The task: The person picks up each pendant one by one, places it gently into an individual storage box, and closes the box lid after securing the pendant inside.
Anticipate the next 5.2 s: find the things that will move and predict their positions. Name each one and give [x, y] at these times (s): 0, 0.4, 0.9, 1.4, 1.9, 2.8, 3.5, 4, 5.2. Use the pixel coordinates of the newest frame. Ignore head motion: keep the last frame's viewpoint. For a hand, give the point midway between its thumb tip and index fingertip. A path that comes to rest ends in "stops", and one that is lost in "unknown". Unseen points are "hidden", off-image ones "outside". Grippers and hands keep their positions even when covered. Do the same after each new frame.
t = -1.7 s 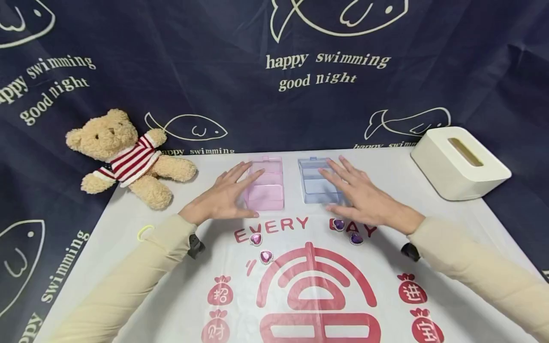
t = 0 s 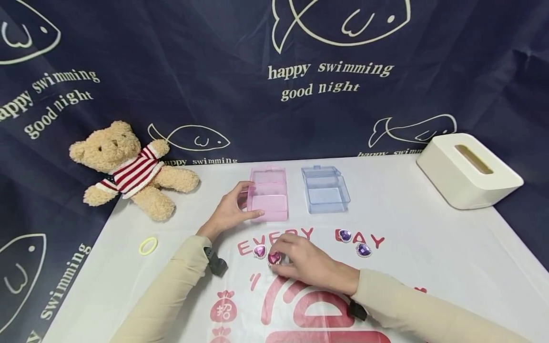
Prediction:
pink heart pendant: [274, 258] [280, 232] [272, 200] [262, 199] [259, 203] stops
pink heart pendant: [260, 251] [260, 251] [260, 251] [260, 251] [260, 251] [260, 251] [260, 254] [259, 256] [271, 195]
right hand: [276, 264] [282, 238] [275, 205] [265, 202] [265, 207] [263, 208] [260, 262] [262, 262] [274, 197]

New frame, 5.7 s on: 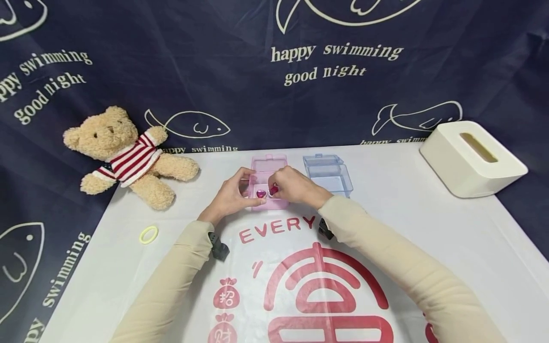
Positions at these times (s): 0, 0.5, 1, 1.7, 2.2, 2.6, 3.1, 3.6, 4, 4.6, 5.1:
purple heart pendant: [347, 223] [347, 223] [347, 223] [347, 223] [347, 223] [351, 224] [352, 217] [351, 188] [337, 177] [320, 177] [319, 181]
left hand: [265, 187] [266, 188] [265, 187] [321, 181] [327, 177] stops
right hand: [278, 193] [281, 193] [282, 183] [359, 204] [352, 226] [349, 230] [353, 221] [351, 192] [336, 179] [324, 181] [325, 186]

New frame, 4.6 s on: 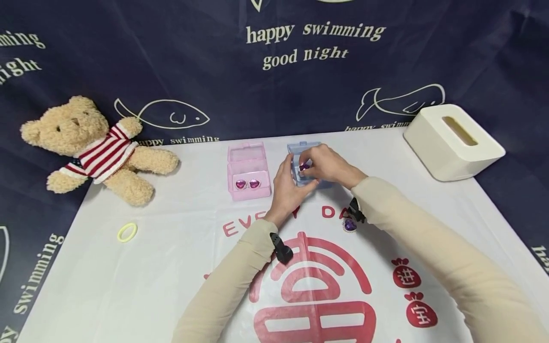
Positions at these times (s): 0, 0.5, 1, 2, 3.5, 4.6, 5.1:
purple heart pendant: [350, 225] [350, 225] [350, 225] [349, 224] [336, 170] [314, 172] [316, 175]
right hand: [308, 171] [310, 175] [317, 167] [353, 229] [341, 174] [322, 177] [321, 147]

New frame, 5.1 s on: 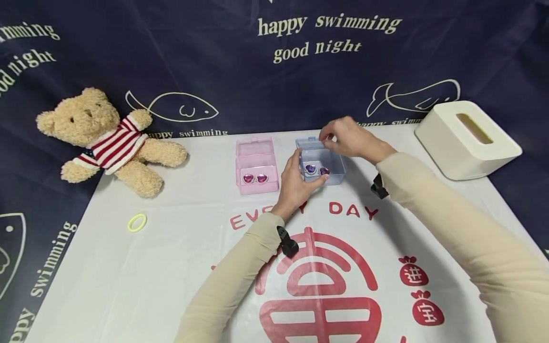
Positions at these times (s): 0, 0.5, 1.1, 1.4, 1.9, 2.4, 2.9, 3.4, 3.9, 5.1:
left hand: [319, 161] [319, 161] [320, 161] [317, 160] [326, 165] [324, 160] [323, 159] [260, 146] [251, 168] [251, 168]
right hand: [330, 143] [336, 126] [339, 120] [339, 131] [340, 166] [339, 161] [339, 161] [306, 126] [278, 136] [273, 142]

